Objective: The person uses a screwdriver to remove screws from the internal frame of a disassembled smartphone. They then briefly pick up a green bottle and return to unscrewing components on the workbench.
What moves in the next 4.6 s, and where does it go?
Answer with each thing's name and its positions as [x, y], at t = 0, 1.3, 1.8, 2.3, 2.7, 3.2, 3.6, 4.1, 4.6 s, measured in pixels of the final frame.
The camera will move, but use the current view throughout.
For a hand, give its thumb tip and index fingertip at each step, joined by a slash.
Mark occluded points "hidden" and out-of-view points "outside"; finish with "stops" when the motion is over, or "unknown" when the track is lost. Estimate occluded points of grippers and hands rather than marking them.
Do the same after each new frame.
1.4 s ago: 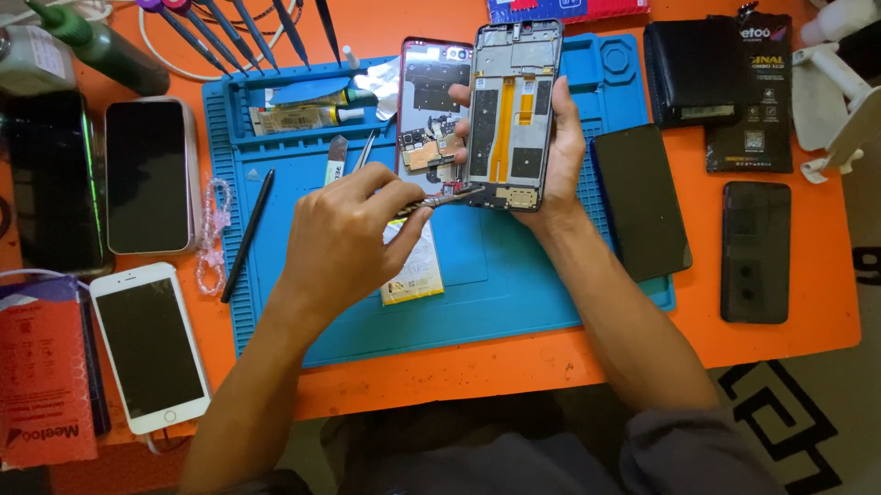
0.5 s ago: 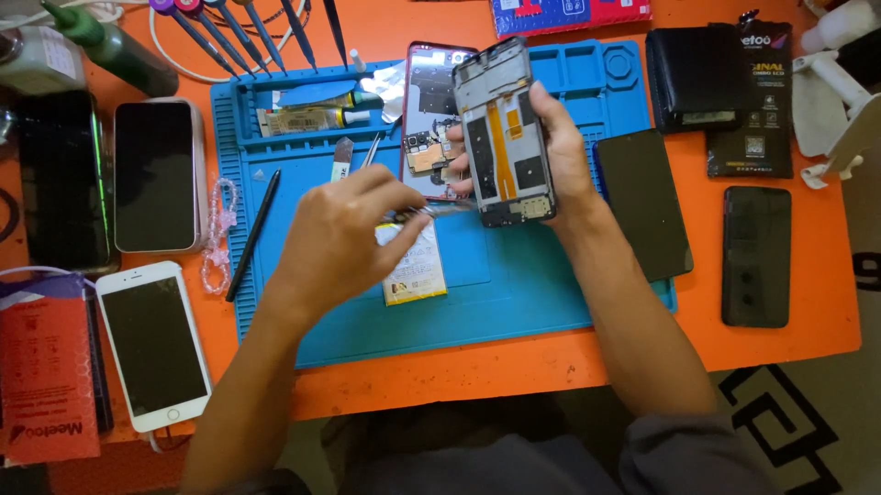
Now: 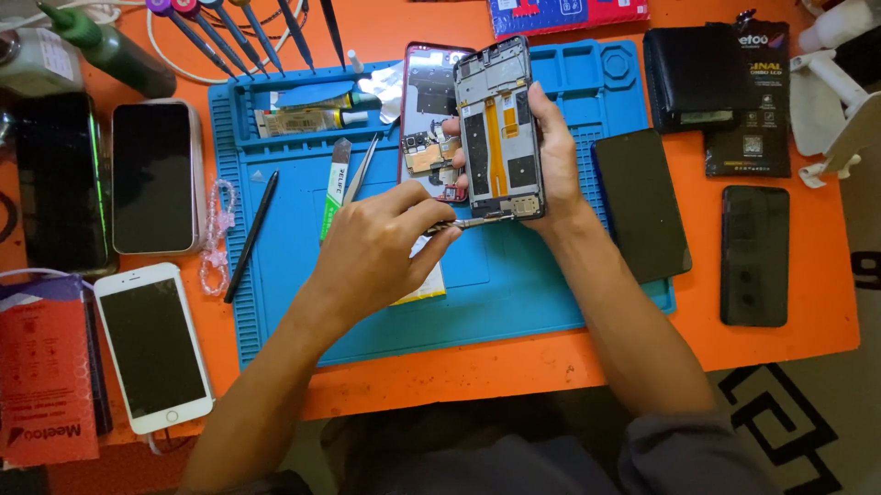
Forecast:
smartphone internal frame with orange flex cables: [498, 129] [497, 128] [498, 128] [498, 131] [497, 134] [501, 130] [511, 125] [490, 148] [504, 131]
thin metal screwdriver tool: [454, 224] [462, 227] [453, 228] [459, 227] [460, 230] [455, 231] [397, 200] [412, 196] [441, 231]
left hand: [459, 229]/[449, 219] [464, 231]/[426, 245] [455, 240]/[433, 233] [463, 227]/[438, 215] [458, 225]/[433, 224] [461, 238]/[429, 239] [415, 196]/[387, 200] [417, 199]/[389, 205] [443, 241]/[445, 228]
right hand: [536, 87]/[458, 92] [529, 94]/[464, 93] [534, 94]/[467, 93] [534, 100]/[477, 88] [528, 98]/[468, 103] [537, 97]/[475, 87] [550, 88]/[481, 89] [515, 111]/[450, 124] [541, 86]/[462, 95]

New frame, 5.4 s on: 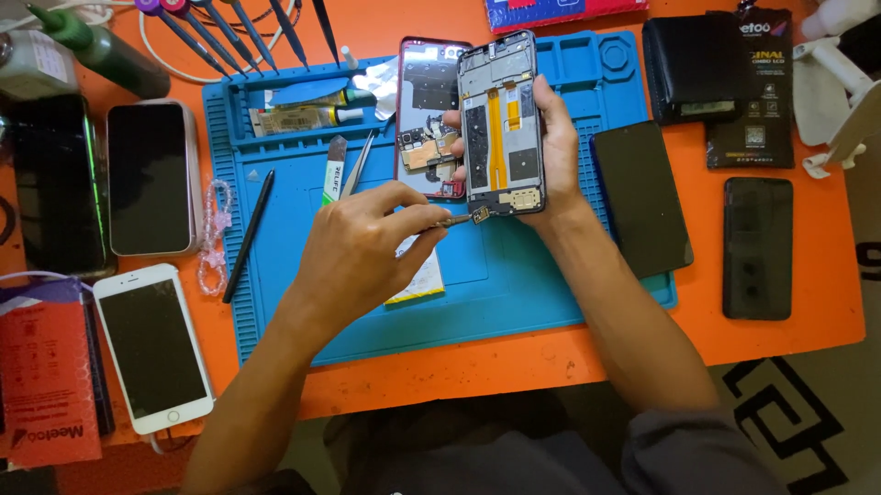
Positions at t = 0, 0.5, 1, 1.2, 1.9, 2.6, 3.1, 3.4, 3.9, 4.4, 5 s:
thin metal screwdriver tool: [446, 221] [451, 221] [455, 220] [457, 227] [456, 220] [465, 220] [468, 216] [466, 218] [461, 218] [470, 213] [485, 222]
left hand: [442, 229]/[444, 217] [438, 228]/[448, 223] [451, 218]/[454, 227] [448, 220]/[442, 238] [430, 204]/[425, 233] [444, 217]/[439, 231] [449, 213]/[455, 221] [444, 217]/[448, 228] [455, 225]/[459, 202] [457, 219]/[460, 214] [456, 216]/[476, 223]
right hand: [540, 82]/[460, 87] [540, 96]/[471, 83] [525, 95]/[464, 80] [523, 96]/[463, 85] [522, 91]/[467, 93] [519, 97]/[464, 100] [526, 91]/[466, 92] [520, 93]/[466, 97] [527, 88]/[471, 90] [532, 82]/[463, 87] [519, 96]/[458, 97]

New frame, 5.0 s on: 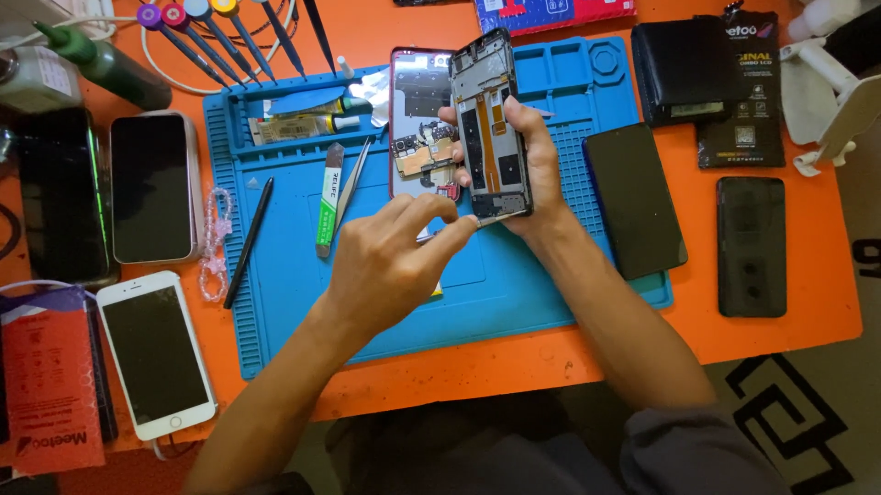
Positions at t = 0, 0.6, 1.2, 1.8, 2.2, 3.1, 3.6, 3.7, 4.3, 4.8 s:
thin metal screwdriver tool: [479, 224] [476, 227] [474, 228] [471, 231] [460, 231] [423, 200] [424, 169] [441, 191] [459, 220] [453, 213]
left hand: [451, 219]/[470, 225] [443, 220]/[466, 232] [456, 222]/[463, 234] [473, 257]/[444, 248] [454, 240]/[448, 227] [425, 209]/[410, 197] [401, 187]/[408, 180] [428, 200]/[432, 192] [452, 228]/[441, 219] [447, 221]/[440, 214]
right hand: [510, 102]/[452, 104] [515, 102]/[456, 102] [507, 104]/[453, 106] [504, 94]/[463, 98] [498, 103]/[460, 110] [527, 98]/[476, 80] [527, 97]/[480, 84] stops

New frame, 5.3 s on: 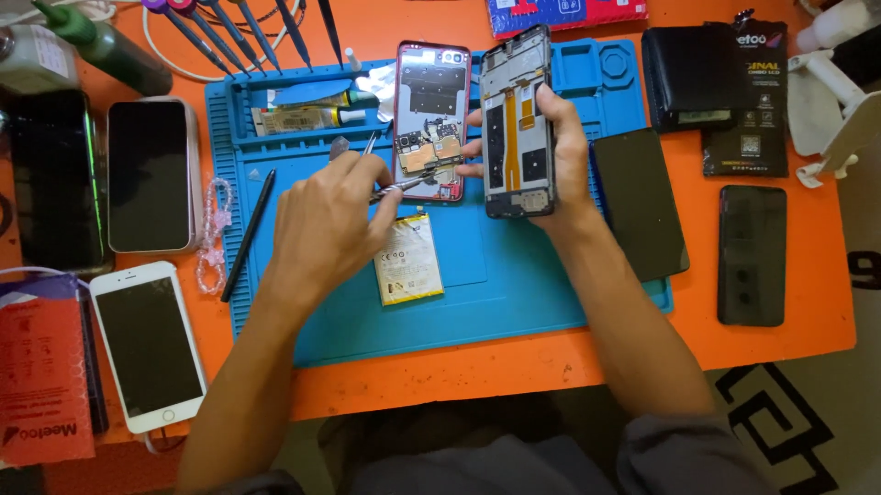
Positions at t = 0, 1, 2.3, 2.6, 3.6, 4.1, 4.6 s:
smartphone internal frame with orange flex cables: [518, 122] [490, 141] [520, 108] [510, 105] [495, 119] stops
thin metal screwdriver tool: [399, 186] [397, 173] [464, 215] [471, 211] [470, 220] [477, 224] [472, 227]
left hand: [400, 191]/[382, 189] [381, 181]/[373, 177] [455, 228]/[463, 209] [458, 218]/[466, 214] [460, 219]/[463, 222] [453, 218]/[454, 238] [470, 257]/[451, 238]
right hand: [543, 92]/[481, 89] [511, 111]/[462, 106] [562, 88]/[491, 64] [554, 88]/[482, 66] [529, 101]/[466, 85] [534, 103]/[469, 95] [533, 97]/[467, 93]

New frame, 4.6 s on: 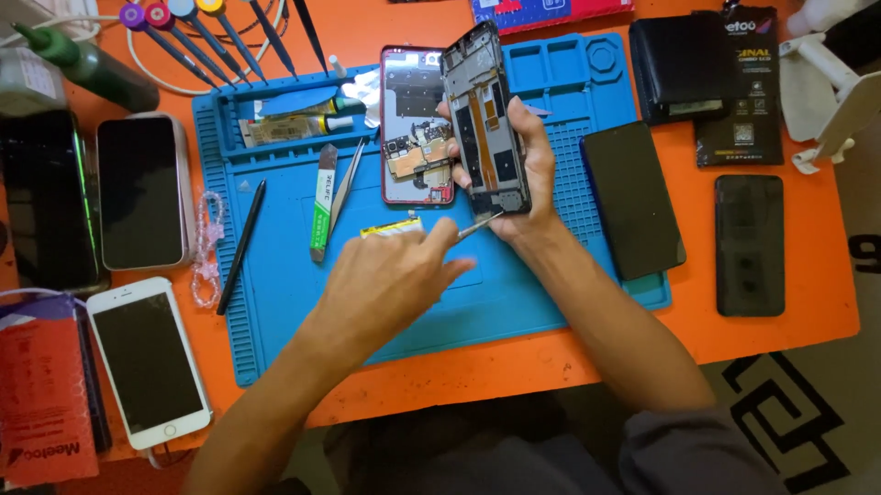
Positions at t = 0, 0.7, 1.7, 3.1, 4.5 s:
smartphone internal frame with orange flex cables: [486, 121] [485, 119] [485, 136] [480, 126] [542, 96]
thin metal screwdriver tool: [464, 231] [451, 227] [398, 195] [457, 229] [427, 224]
left hand: [463, 260]/[444, 243] [447, 235]/[424, 237] [399, 201]/[366, 211] [443, 216]/[435, 238] [423, 239]/[424, 221]
right hand: [519, 98]/[453, 95] [520, 93]/[455, 94] [504, 102]/[442, 103] [497, 108]/[462, 109] [590, 79]/[515, 47]

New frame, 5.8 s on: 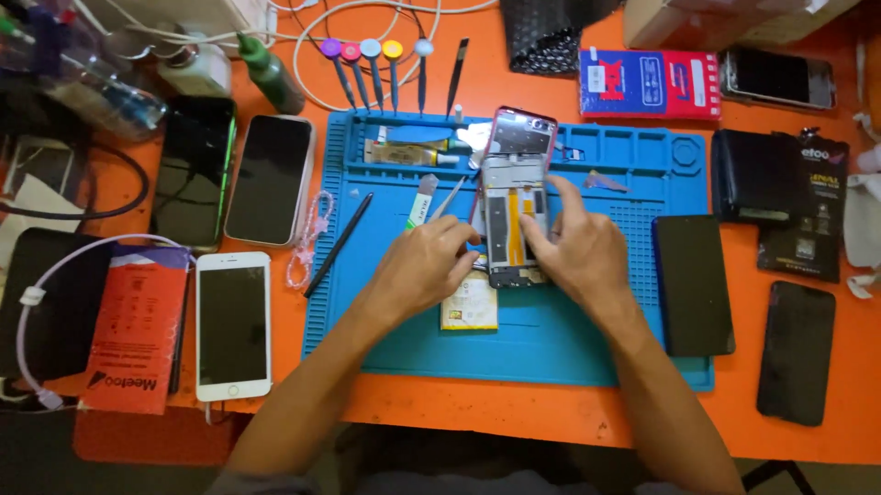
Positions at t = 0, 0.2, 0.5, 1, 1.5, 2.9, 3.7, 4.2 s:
smartphone internal frame with orange flex cables: [518, 223] [512, 221] [489, 201] [489, 201] [489, 201] [525, 217] [594, 192] [587, 191]
thin metal screwdriver tool: [476, 265] [479, 266] hidden hidden hidden [538, 277] stops
green squeeze bottle: [274, 77] [274, 77] [274, 77] [274, 77] [258, 77] [459, 202] [459, 248] [468, 255]
left hand: [472, 251]/[476, 240] [476, 253]/[479, 242] [427, 194]/[369, 127] [302, 132]/[167, 44] [268, 88]/[245, 50] [485, 222]/[471, 181] [489, 263]/[495, 226] [494, 280]/[497, 232]
right hand: [517, 225]/[545, 179] [524, 219]/[541, 190] [447, 201]/[479, 129] [261, 115]/[269, 23] [232, 83]/[233, 28] [545, 222]/[546, 227] [653, 174]/[587, 165] [634, 182]/[576, 154]

